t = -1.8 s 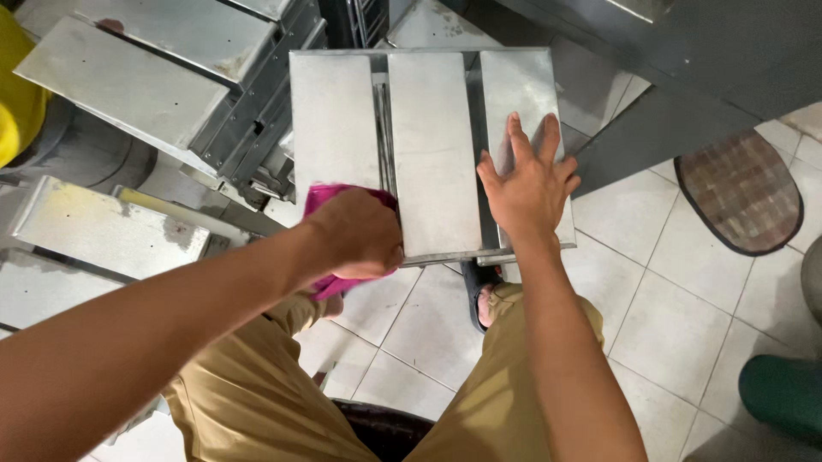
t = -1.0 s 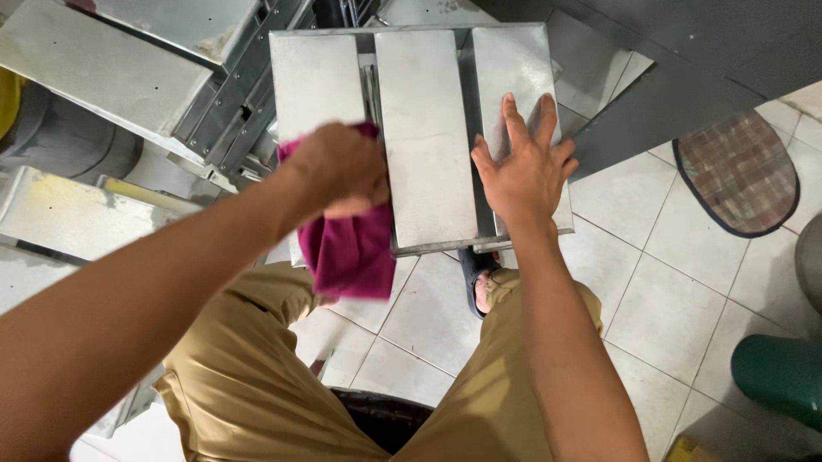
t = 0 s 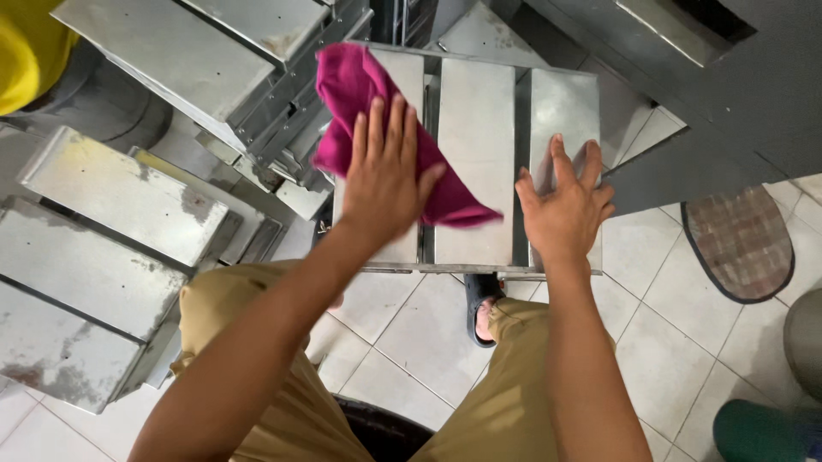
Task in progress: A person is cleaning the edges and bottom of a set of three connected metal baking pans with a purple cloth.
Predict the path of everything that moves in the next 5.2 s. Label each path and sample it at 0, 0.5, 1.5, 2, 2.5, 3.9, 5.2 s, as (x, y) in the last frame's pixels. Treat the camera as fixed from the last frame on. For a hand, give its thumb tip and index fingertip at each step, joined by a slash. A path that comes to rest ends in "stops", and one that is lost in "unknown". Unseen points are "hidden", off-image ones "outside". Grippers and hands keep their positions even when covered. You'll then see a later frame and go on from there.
purple cloth: (383, 139) (379, 121) (399, 111) (403, 124) (396, 214) (383, 220) (378, 211)
left hand: (449, 167)/(411, 111) (422, 150)/(417, 103) (436, 110)/(426, 64) (434, 147)/(437, 115) (413, 223)/(387, 172) (373, 218)/(352, 196) (362, 191)/(351, 208)

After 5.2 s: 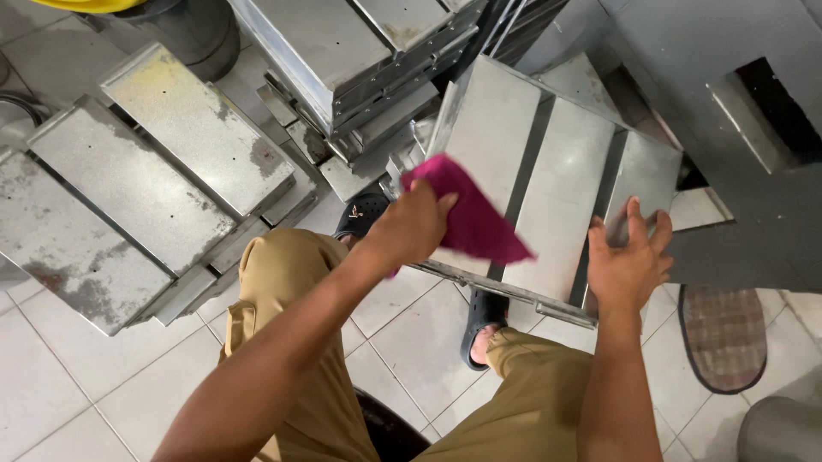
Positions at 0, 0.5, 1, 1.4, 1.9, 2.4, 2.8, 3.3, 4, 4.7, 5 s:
purple cloth: (460, 216) (456, 226) (449, 232) (443, 241) (454, 214) (456, 235) (498, 153) (500, 128) (510, 125) (492, 131) (477, 168)
left hand: (455, 194)/(430, 205) (450, 207)/(421, 209) (437, 222)/(425, 213) (446, 224)/(406, 225) (426, 223)/(430, 168) (493, 285)/(495, 228) (524, 172)/(522, 119) (525, 151)/(522, 99) (536, 157)/(548, 112) (507, 119)/(484, 66) (516, 173)/(489, 122)

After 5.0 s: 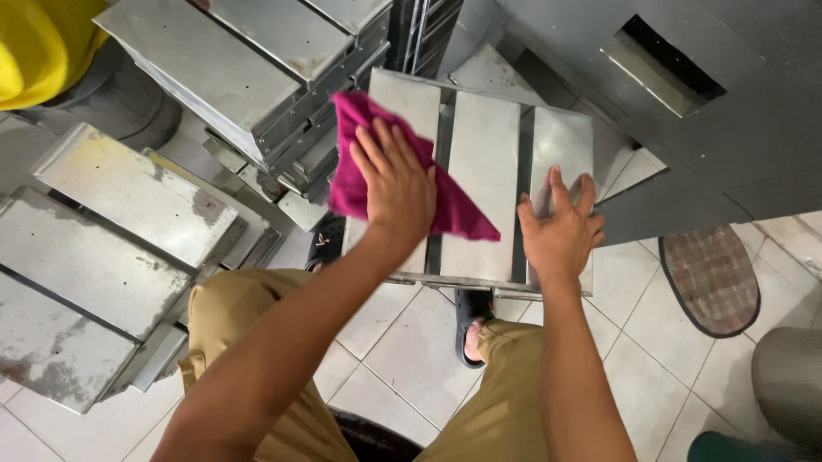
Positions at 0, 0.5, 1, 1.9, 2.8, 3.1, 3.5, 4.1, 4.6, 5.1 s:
purple cloth: (396, 173) (405, 165) (412, 151) (409, 161) (402, 161) (410, 173) (405, 198) (400, 204) (398, 150) (413, 160)
set of three connected metal baking pans: (478, 187) (478, 186) (477, 187) (477, 186) (475, 188) (478, 188) (481, 186) (479, 181) (434, 173) (450, 178)
left hand: (434, 170)/(395, 129) (423, 156)/(378, 130) (442, 139)/(388, 103) (438, 152)/(381, 116) (438, 161)/(400, 111) (442, 183)/(439, 136) (443, 212)/(426, 154) (385, 160)/(373, 126) (369, 182)/(345, 144) (370, 205)/(348, 160)
right hand: (522, 201)/(555, 174) (521, 201)/(554, 173) (521, 200)/(553, 174) (521, 200)/(553, 173) (520, 200)/(553, 175) (522, 203)/(555, 176) (521, 201)/(554, 172) (530, 190)/(554, 172) (383, 132)/(384, 94) (394, 156)/(377, 122)

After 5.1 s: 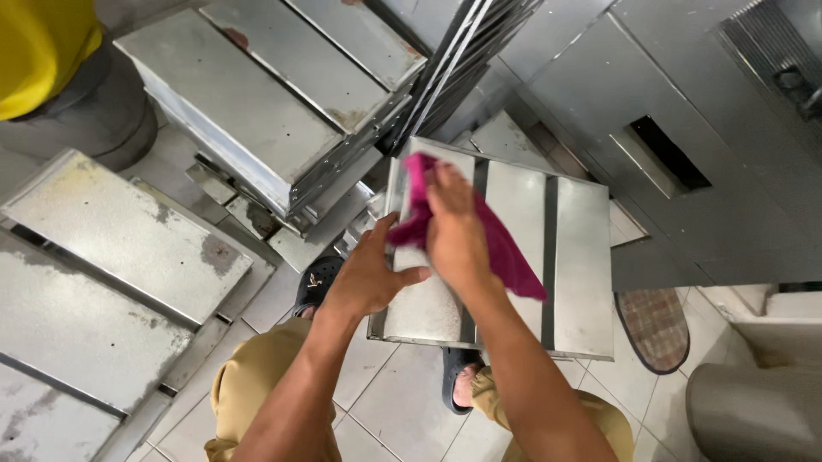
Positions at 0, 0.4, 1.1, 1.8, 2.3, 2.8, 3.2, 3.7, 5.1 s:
purple cloth: (460, 225) (455, 238) (490, 232) (480, 237) (472, 248) (504, 246) (511, 240) (477, 248) (496, 250)
set of three connected metal baking pans: (507, 250) (514, 253) (534, 239) (536, 242) (527, 237) (535, 240) (535, 240) stops
left hand: (428, 272)/(396, 220) (458, 273)/(406, 265) (471, 280)/(406, 265) (482, 294)/(435, 265) (477, 293)/(424, 266) (473, 296)/(415, 271) (472, 290)/(420, 267) (465, 296)/(432, 276) (471, 309)/(426, 278)
right hand: (441, 219)/(428, 184) (439, 235)/(418, 192) (467, 229)/(460, 186) (451, 231)/(438, 195) (452, 265)/(425, 225) (489, 248)/(468, 213) (492, 242)/(476, 201) (443, 260)/(419, 229) (472, 263)/(450, 242)

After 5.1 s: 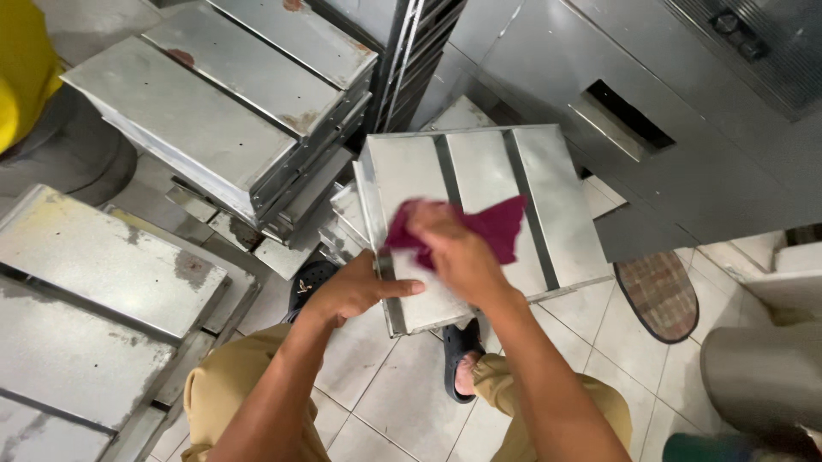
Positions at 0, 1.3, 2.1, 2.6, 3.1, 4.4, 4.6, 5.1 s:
purple cloth: (456, 231) (446, 251) (459, 262) (457, 262) (481, 264) (449, 273) (467, 275) (442, 305)
left hand: (431, 290)/(392, 266) (410, 268)/(363, 203) (385, 204)/(397, 184) (384, 215)/(393, 189) (412, 228)/(401, 184) (387, 210)/(394, 185) (399, 220)/(392, 182) (415, 223)/(392, 178)
right hand: (434, 247)/(410, 228) (415, 261)/(393, 229) (418, 272)/(400, 246) (413, 278)/(409, 265) (446, 265)/(437, 241) (396, 290)/(387, 255) (432, 282)/(431, 252) (436, 322)/(427, 301)

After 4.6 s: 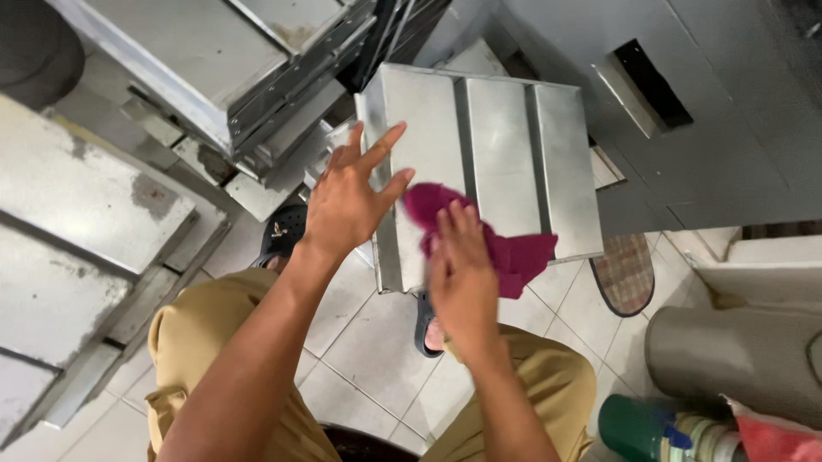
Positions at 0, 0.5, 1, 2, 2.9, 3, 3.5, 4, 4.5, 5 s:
purple cloth: (475, 241) (446, 270) (465, 227) (443, 253) (464, 176) (455, 143) (456, 246) (443, 235) (426, 243) (408, 189)
set of three connected metal baking pans: (495, 172) (510, 176) (516, 179) (513, 182) (499, 178) (497, 178) (499, 178) (508, 181) (504, 178) (500, 178)
left hand: (409, 172)/(405, 128) (429, 177)/(407, 122) (430, 164)/(421, 121) (390, 138)/(402, 127) (411, 173)/(401, 126) (417, 178)/(403, 126) (410, 177)/(397, 129) (409, 153)/(412, 127) (446, 231)/(419, 177) (404, 163)/(377, 140)
right hand: (437, 245)/(439, 212) (437, 288)/(430, 264) (441, 213)/(443, 188) (392, 261)/(372, 233) (444, 163)/(434, 121) (437, 128)/(427, 86) (449, 278)/(445, 235) (406, 241)/(390, 194) (471, 167)/(484, 135) (445, 170)/(460, 160)

